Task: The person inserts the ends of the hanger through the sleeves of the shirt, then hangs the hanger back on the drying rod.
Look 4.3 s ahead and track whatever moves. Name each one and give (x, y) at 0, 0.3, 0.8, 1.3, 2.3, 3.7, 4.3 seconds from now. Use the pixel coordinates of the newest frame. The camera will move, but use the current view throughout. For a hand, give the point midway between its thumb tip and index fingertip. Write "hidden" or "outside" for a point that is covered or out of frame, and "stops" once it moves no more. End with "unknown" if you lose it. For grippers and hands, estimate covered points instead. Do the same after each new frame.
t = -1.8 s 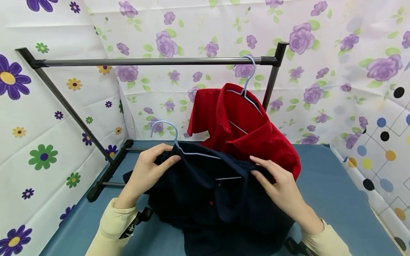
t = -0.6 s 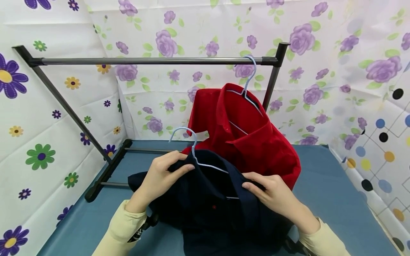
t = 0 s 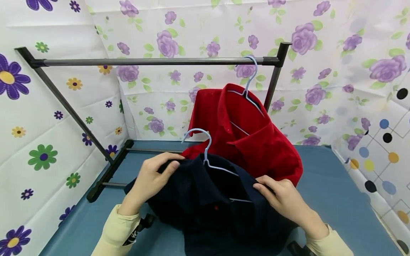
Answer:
navy button-up shirt: (218, 210) (218, 210) (218, 209) (218, 210) (212, 207) (190, 197) (193, 200)
light blue wire hanger: (209, 165) (212, 161) (218, 157) (215, 158) (215, 147) (206, 140) (197, 147)
left hand: (180, 161) (166, 156) (160, 162) (166, 186) (144, 159) (93, 126) (117, 150)
right hand: (252, 186) (256, 184) (262, 182) (261, 182) (259, 175) (246, 170) (241, 176)

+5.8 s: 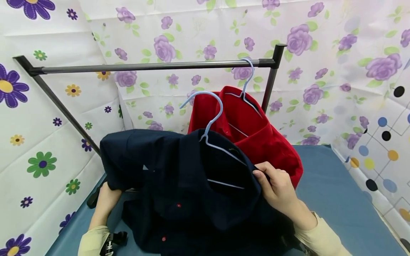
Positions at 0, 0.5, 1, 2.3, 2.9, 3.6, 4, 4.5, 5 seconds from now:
navy button-up shirt: (193, 203) (200, 180) (201, 173) (208, 173) (209, 173) (210, 173) stops
light blue wire hanger: (207, 142) (218, 95) (219, 88) (222, 93) (222, 94) (220, 92) (217, 92) (218, 90) (217, 93)
left hand: (121, 183) (108, 162) (115, 155) (137, 165) (145, 170) (149, 170) (152, 169) stops
right hand: (250, 172) (255, 142) (252, 134) (250, 133) (250, 133) (248, 128) (247, 125) (248, 119) (247, 123)

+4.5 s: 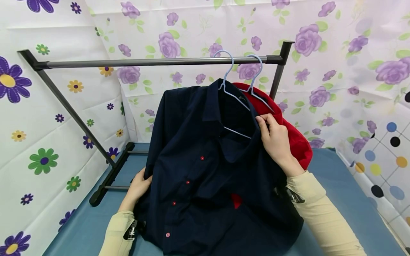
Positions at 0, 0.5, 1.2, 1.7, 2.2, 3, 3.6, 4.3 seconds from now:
light blue wire hanger: (224, 90) (223, 93) (224, 95) (224, 96) (224, 96) (217, 96) (212, 96) (211, 97)
left hand: (155, 168) (155, 169) (153, 168) (146, 162) (162, 156) (174, 116) (176, 137) (171, 142)
right hand: (254, 121) (252, 125) (255, 132) (273, 137) (261, 148) (256, 133) (240, 122) (242, 120)

